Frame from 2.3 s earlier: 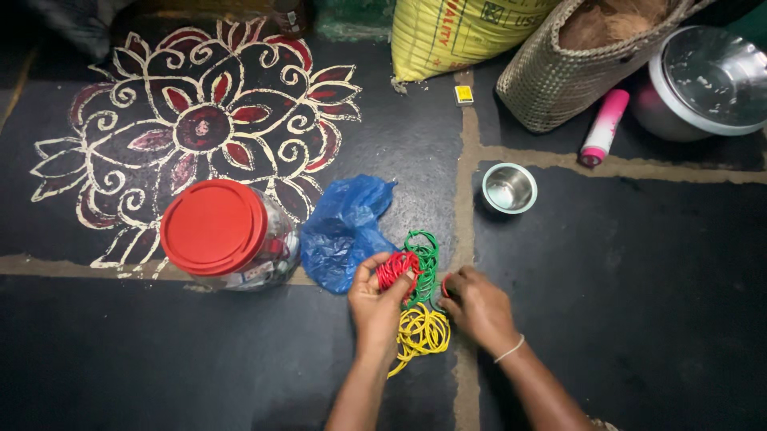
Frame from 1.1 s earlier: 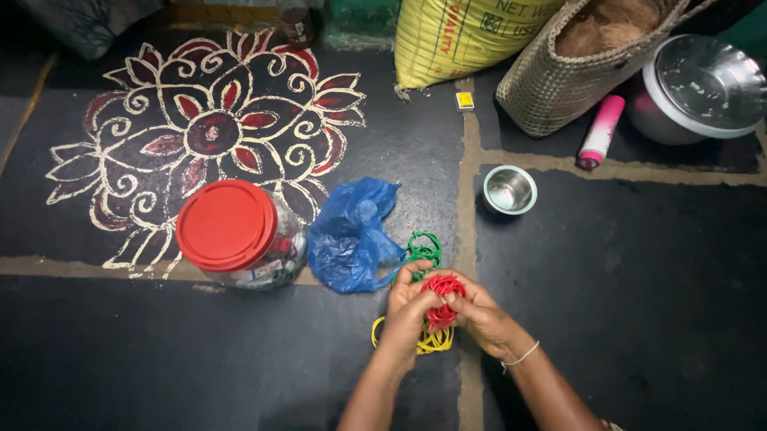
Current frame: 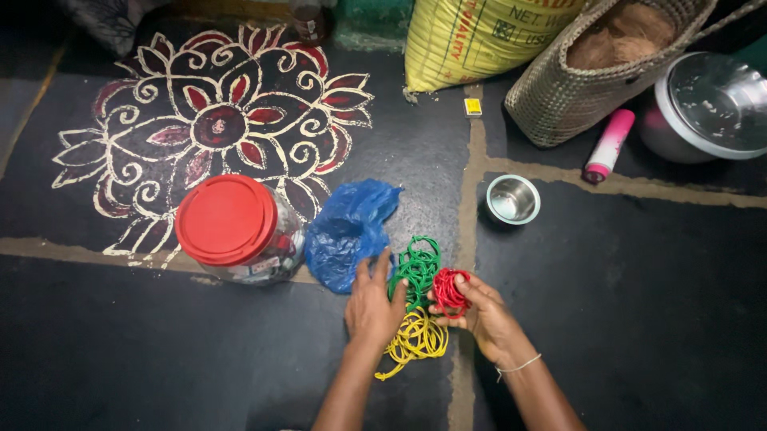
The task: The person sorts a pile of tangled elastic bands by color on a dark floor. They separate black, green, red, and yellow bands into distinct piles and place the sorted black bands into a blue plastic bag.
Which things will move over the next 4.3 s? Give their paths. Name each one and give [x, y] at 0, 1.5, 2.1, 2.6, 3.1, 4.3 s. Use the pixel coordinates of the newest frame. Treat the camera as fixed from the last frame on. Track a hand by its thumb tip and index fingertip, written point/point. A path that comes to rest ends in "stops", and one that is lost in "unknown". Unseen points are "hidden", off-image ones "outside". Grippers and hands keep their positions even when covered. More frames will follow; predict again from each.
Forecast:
bunch of red elastic bands: [451, 291] [332, 252] [332, 252] [332, 252] hidden hidden
bunch of yellow elastic bands: [416, 340] [416, 340] [415, 331] [436, 303] [429, 312] [436, 303]
left hand: [405, 282]/[382, 251] [339, 250]/[302, 235] [406, 349]/[393, 310] [419, 311]/[420, 294] [409, 272]/[413, 271] [441, 290]/[443, 288]
right hand: [460, 277]/[443, 275] [449, 257]/[449, 245] [435, 337]/[440, 301] [460, 294]/[463, 283] [454, 335]/[462, 312] [470, 280]/[468, 279]

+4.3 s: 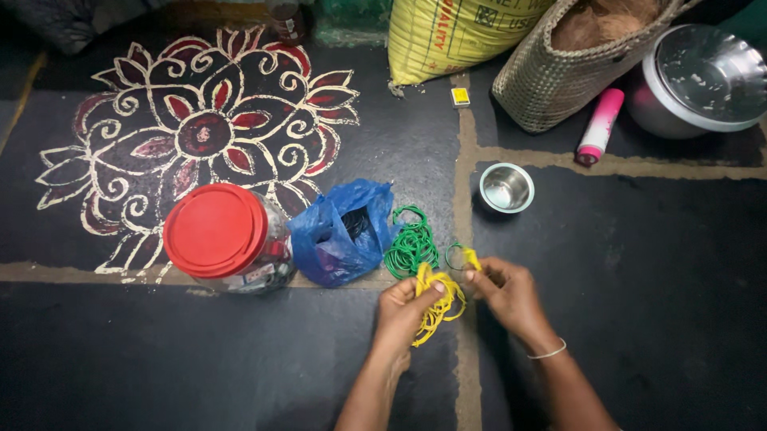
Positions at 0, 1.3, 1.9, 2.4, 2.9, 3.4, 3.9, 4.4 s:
bunch of yellow elastic bands: [436, 299] [423, 294] [408, 292] [422, 289] [403, 279] [388, 268] [431, 292] [387, 274]
left hand: [440, 286]/[442, 285] [425, 279]/[426, 273] [405, 269]/[404, 262] [432, 280]/[432, 272] [410, 273]/[409, 265] [408, 273]/[406, 268] [450, 300]/[451, 287] [404, 276]/[398, 265]
right hand: [469, 274]/[466, 274] [449, 283]/[449, 279] [453, 296]/[464, 287] [450, 286]/[458, 283] [448, 296]/[445, 283] [468, 284]/[462, 281] [453, 278]/[448, 271] [445, 308]/[435, 297]

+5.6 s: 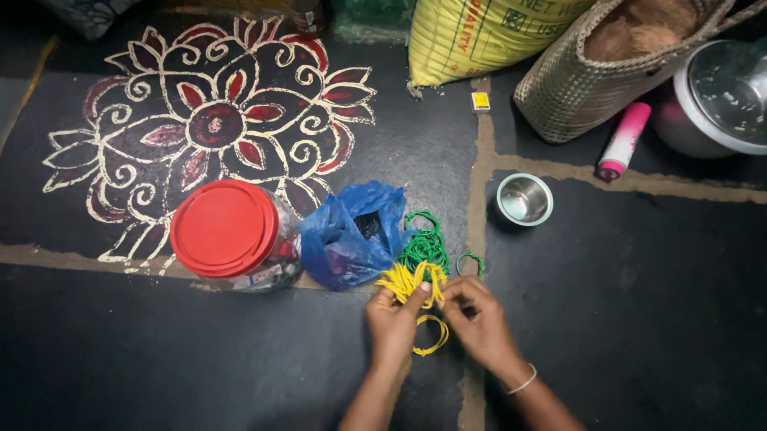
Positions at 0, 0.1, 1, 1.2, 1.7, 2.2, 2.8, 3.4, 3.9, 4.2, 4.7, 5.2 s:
bunch of yellow elastic bands: [412, 283] [418, 286] [394, 273] [394, 272] [423, 279] [455, 285] [463, 285] [459, 290] [419, 273] [354, 275] [349, 258] [336, 275]
bunch of green elastic bands: [423, 243] [423, 243] [423, 243] [423, 243] [423, 243] [423, 243] [423, 243] [423, 243] [423, 243] [423, 243] [423, 243] [403, 281]
left hand: [426, 285]/[421, 275] [434, 289]/[433, 282] [403, 276]/[397, 267] [405, 279]/[399, 269] [442, 307]/[433, 289] [467, 339]/[458, 290] [394, 268]/[364, 229] [353, 272]/[343, 253] [360, 304]/[325, 259] [361, 307]/[322, 252] [354, 294]/[315, 246] [330, 277]/[308, 263]
right hand: [442, 302]/[445, 298] [437, 310]/[440, 300] [431, 336]/[433, 315] [442, 313]/[450, 311] [432, 305]/[440, 269] [459, 292]/[463, 268] [470, 287]/[474, 264] [475, 295]/[475, 263] [439, 260]/[409, 237] [343, 260]/[320, 248] [383, 242]/[376, 233] [410, 296]/[410, 258]

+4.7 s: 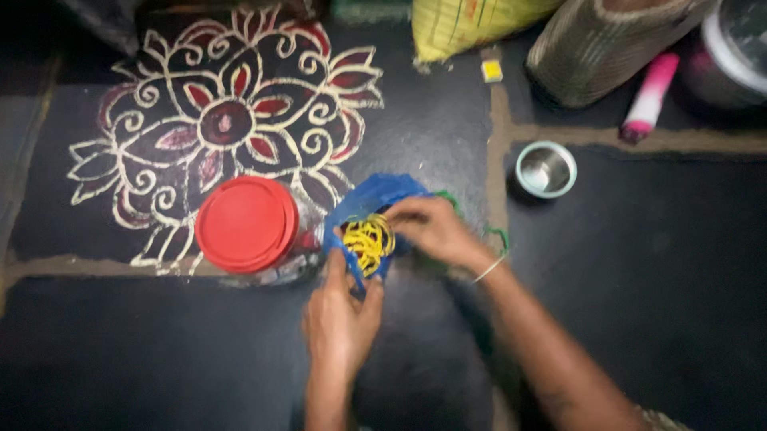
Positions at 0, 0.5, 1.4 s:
bunch of yellow elastic bands: [368, 243] [356, 262] [356, 262]
bunch of green elastic bands: [446, 202] [425, 265] [460, 291]
blue plastic bag: [373, 224] [366, 225] [369, 247]
single green elastic band: [496, 242] [496, 242] [503, 272]
left hand: [369, 281]/[327, 235] [344, 266]/[321, 253] [448, 299]/[452, 273]
right hand: [395, 228]/[388, 219] [424, 281]/[422, 243] [496, 290]/[499, 278]

